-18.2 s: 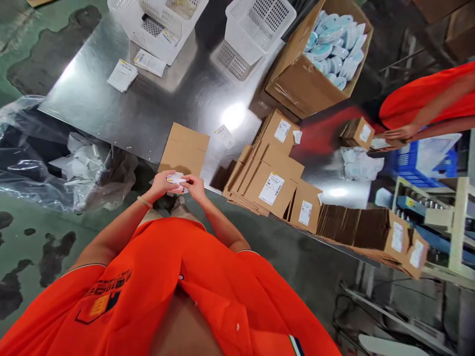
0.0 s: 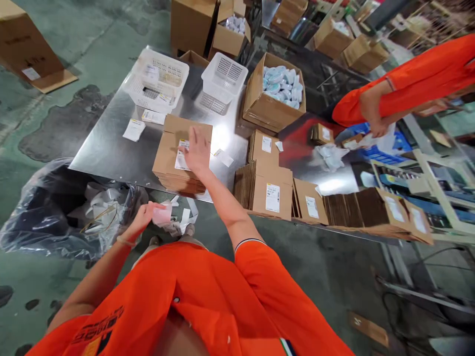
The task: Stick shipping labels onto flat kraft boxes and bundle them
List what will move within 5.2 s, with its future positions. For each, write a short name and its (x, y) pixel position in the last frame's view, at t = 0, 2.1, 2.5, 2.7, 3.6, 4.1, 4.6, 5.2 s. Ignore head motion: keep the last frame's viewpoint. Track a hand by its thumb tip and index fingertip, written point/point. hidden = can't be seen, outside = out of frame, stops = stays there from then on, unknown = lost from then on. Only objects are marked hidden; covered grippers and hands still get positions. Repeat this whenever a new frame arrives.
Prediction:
strip of shipping labels: (161, 214) (182, 198) (183, 196) (179, 209) (187, 192) (174, 192) (184, 203) (175, 208)
flat kraft box: (183, 147) (275, 172) (276, 191) (276, 191) (276, 191) (276, 191) hidden hidden
flat kraft box: hidden (191, 151) (191, 151) (191, 151) (191, 151) (190, 151) (273, 176) (276, 191)
white shipping label: (183, 155) (280, 183) (279, 198) (279, 198) (279, 198) (279, 198) hidden hidden
white shipping label: hidden hidden hidden hidden (191, 157) (192, 158) (273, 185) (275, 198)
left hand: (161, 202)/(162, 210) (181, 203)/(178, 187) (180, 190)/(174, 181) (162, 186)/(164, 185) (191, 203)/(187, 200) (168, 180)/(167, 169) (191, 204)/(187, 193) (155, 187)/(156, 184)
right hand: (176, 148)/(183, 133) (315, 192)/(307, 201) (188, 211)/(192, 208) (180, 209)/(183, 199) (199, 142)/(199, 143) (200, 148)/(205, 140) (296, 183)/(289, 184) (180, 207)/(180, 198)

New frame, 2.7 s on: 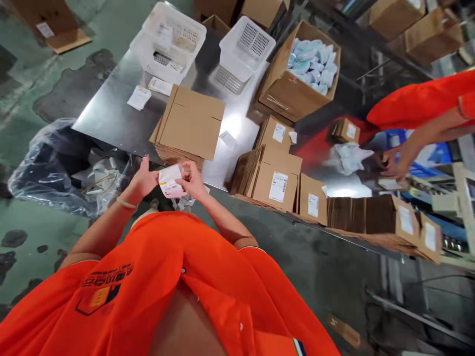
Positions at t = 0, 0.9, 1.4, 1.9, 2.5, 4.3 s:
strip of shipping labels: (171, 181) (182, 166) (170, 164) (177, 175) (169, 180) (188, 176)
flat kraft box: (191, 122) (191, 122) (190, 122) (276, 162) (274, 175) hidden
white shipping label: hidden (191, 129) (190, 128) (274, 171) (272, 182) hidden
left hand: (157, 154)/(161, 156) (184, 176)/(182, 174) (165, 151)/(165, 140) (183, 176)/(183, 167) (150, 155)/(153, 154) (183, 175)/(183, 163)
right hand: (173, 180)/(177, 171) (203, 115)/(203, 116) (203, 122)/(211, 114) (301, 173)/(293, 174) (173, 179)/(175, 171) unknown

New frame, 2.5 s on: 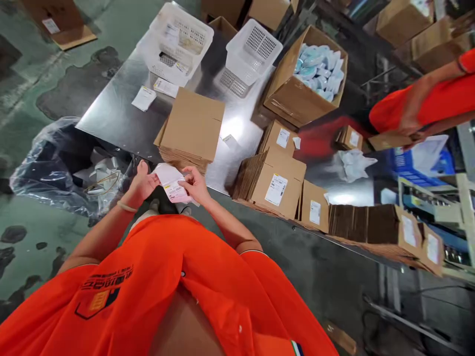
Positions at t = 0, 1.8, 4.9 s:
strip of shipping labels: (171, 183) (191, 180) (169, 174)
left hand: (154, 158)/(157, 157) (186, 180)/(186, 167) (159, 161)/(161, 158)

